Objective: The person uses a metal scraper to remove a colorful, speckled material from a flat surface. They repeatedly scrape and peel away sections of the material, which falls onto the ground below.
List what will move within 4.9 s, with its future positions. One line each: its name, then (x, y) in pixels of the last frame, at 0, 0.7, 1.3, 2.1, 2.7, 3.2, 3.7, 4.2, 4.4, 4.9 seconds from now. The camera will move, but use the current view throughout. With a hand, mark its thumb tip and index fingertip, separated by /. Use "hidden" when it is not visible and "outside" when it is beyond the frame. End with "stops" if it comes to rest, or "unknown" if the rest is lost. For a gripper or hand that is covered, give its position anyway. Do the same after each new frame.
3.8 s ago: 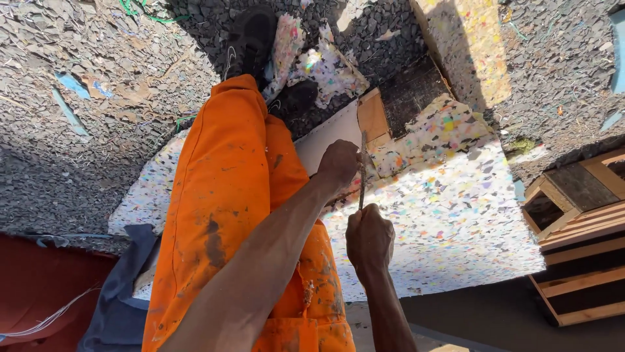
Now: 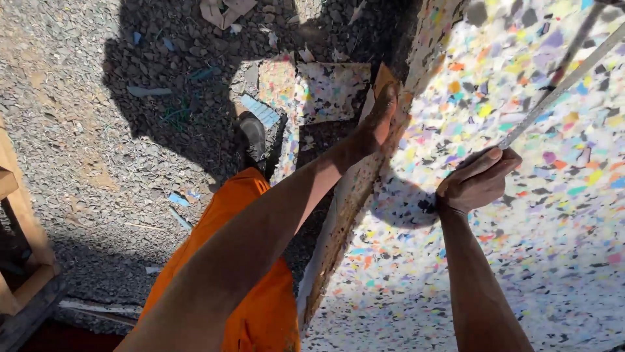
long thin metal blade: (564, 86) (606, 73) (399, 103) (387, 79) (394, 92) (391, 106) (384, 106) (378, 96) (400, 123) (392, 116)
left hand: (389, 84)/(386, 93) (400, 119)/(396, 100) (410, 126)/(397, 114) (401, 122)/(393, 113) (400, 119)/(392, 113) (405, 126)/(393, 117) (400, 127)/(391, 118) (391, 132)/(390, 120) (392, 128)/(390, 117) (406, 136)/(401, 122)
right hand: (501, 149)/(487, 152) (511, 159)/(505, 157) (426, 129)/(437, 143) (418, 102)/(435, 118) (428, 120)/(447, 139) (426, 137)/(452, 158) (425, 138)/(443, 159) (409, 132)/(424, 151) (431, 167)/(445, 190) (428, 158)/(437, 180)

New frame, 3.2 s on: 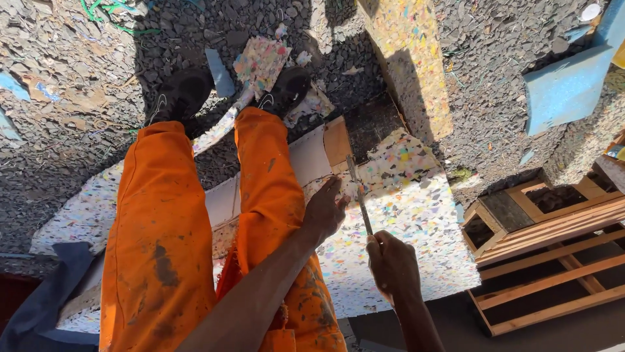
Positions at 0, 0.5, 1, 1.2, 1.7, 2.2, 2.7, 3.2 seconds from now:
long thin metal blade: (359, 198) (354, 192) (351, 177) (356, 209) (350, 195) (349, 189) (348, 211) (349, 194)
left hand: (348, 198)/(340, 180) (345, 197)/(338, 180) (339, 198)/(339, 184) (341, 195)/(340, 180) (341, 198)/(340, 182) (353, 189)/(337, 183) (336, 180)/(330, 179) (329, 177)/(321, 170)
right hand: (370, 235)/(377, 257) (367, 233)/(370, 252) (358, 219)/(358, 233) (362, 252)/(360, 268) (359, 240)/(355, 254) (354, 229)/(351, 246) (345, 248)/(341, 262) (349, 230)/(348, 245)

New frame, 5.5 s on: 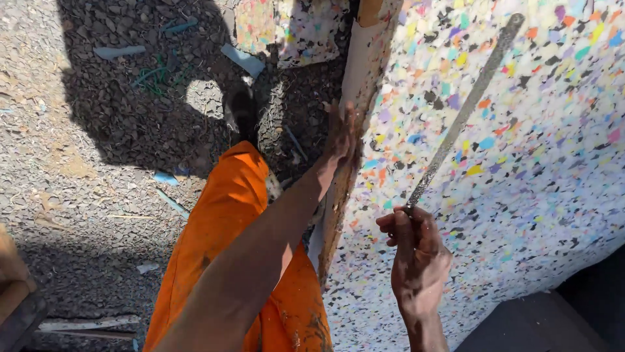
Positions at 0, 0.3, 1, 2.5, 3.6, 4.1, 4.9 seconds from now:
long thin metal blade: (465, 112) (394, 90) (366, 87) (361, 96) (458, 55) (441, 112) (425, 110)
long speckled foam strip: (263, 117) (263, 117) (263, 117) (263, 117) (263, 117) (292, 192) (240, 187)
left hand: (330, 109)/(338, 99) (320, 138)/(330, 124) (356, 122)/(353, 129) (393, 126)/(398, 117) (369, 189)/(361, 182) (330, 189)/(330, 174) (258, 175)/(243, 179)
right hand: (398, 217)/(391, 215) (375, 192)/(378, 187) (409, 118)/(398, 106) (398, 112)/(391, 102) (447, 145)/(444, 153) (437, 151)/(432, 148) (416, 149)/(417, 150)

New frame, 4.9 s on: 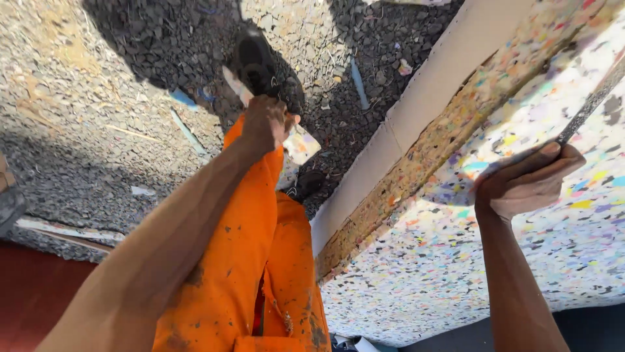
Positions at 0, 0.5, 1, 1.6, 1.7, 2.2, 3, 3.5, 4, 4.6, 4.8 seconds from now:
long thin metal blade: (598, 98) outside outside outside outside (578, 48) outside (540, 50) (467, 144) (540, 30) (535, 66)
long speckled foam strip: (283, 127) (229, 202) (150, 212) stops
left hand: (299, 117)/(280, 117) (290, 221)/(287, 219) (392, 144)/(388, 139) (453, 139)/(449, 115) (447, 137)/(448, 120) (505, 109)/(493, 98) (509, 91)/(508, 91) (502, 94)/(501, 94) (491, 76)/(492, 69) (503, 77)/(508, 70) (498, 79)/(499, 77)
right hand: (558, 147)/(546, 147) (567, 144)/(550, 144) (555, 148)/(550, 142) (569, 141)/(562, 140) (579, 150)/(563, 149) (496, 149)/(483, 161) (510, 114)/(501, 135) (478, 151)/(464, 164) (437, 196)/(426, 213) (522, 124)/(510, 141) (513, 159)/(502, 176)

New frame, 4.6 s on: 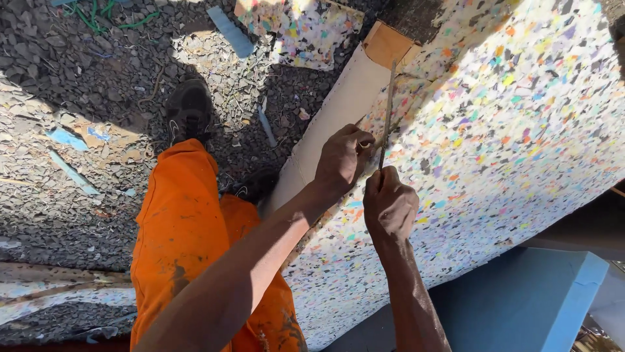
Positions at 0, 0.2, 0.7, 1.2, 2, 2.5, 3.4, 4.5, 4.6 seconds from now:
long thin metal blade: (388, 117) (387, 139) (393, 119) (399, 116) (390, 130) (347, 211) (375, 163) (349, 187) (362, 173)
small speckled foam scrap: hidden hidden hidden (361, 168) (365, 164) (363, 160) (306, 69) stops
small speckled foam scrap: hidden hidden hidden hidden hidden hidden (364, 175) (342, 165) (348, 164)
left hand: (370, 146)/(372, 141) (368, 142)/(369, 141) (368, 164)/(368, 159) (367, 158)/(366, 153) (374, 151)/(374, 144) (361, 154)/(358, 136) (367, 178)/(362, 168) (339, 159)/(342, 155) (336, 158)/(341, 156)
right hand: (384, 178)/(378, 190) (381, 203)/(375, 215) (374, 188)/(370, 201) (363, 188)/(355, 201) (358, 200)/(352, 212) (325, 247)/(321, 259) (346, 213)/(343, 223) (333, 228)/(327, 239) (347, 223)/(338, 223)

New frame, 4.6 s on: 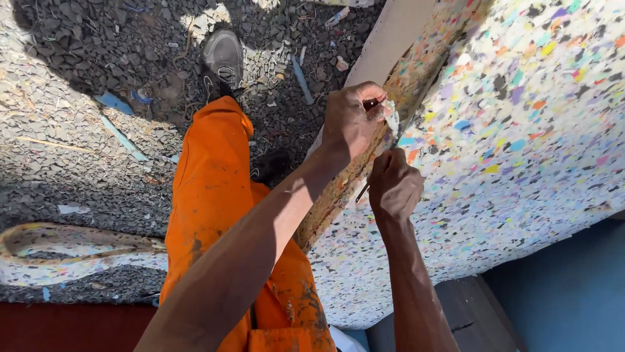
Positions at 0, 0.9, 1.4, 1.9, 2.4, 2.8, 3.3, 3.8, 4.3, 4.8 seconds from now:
long thin metal blade: (408, 115) (407, 120) (353, 195) (448, 89) (439, 29) (417, 44) (420, 50) (404, 51) (409, 60) (418, 85)
small speckled foam scrap: (391, 116) (319, 36) stops
small speckled foam scrap: hidden hidden hidden hidden hidden hidden (406, 58) (408, 64) (411, 68) (404, 70)
left hand: (377, 98)/(383, 95) (384, 143)/(390, 129) (362, 117)/(368, 118) (377, 106)/(378, 100) (393, 65)/(393, 65) (410, 78)/(412, 76) (404, 60)/(410, 61) (400, 63)/(407, 62) (410, 63)/(408, 66) (401, 65)/(399, 68)
right hand: (392, 176)/(381, 177) (385, 164)/(380, 181) (340, 235)/(349, 237) (414, 154)/(409, 169) (469, 78)/(469, 78) (452, 55)/(438, 56) (466, 60)/(450, 55) (446, 72)/(433, 70) (448, 91)/(434, 84) (451, 113)/(436, 101)

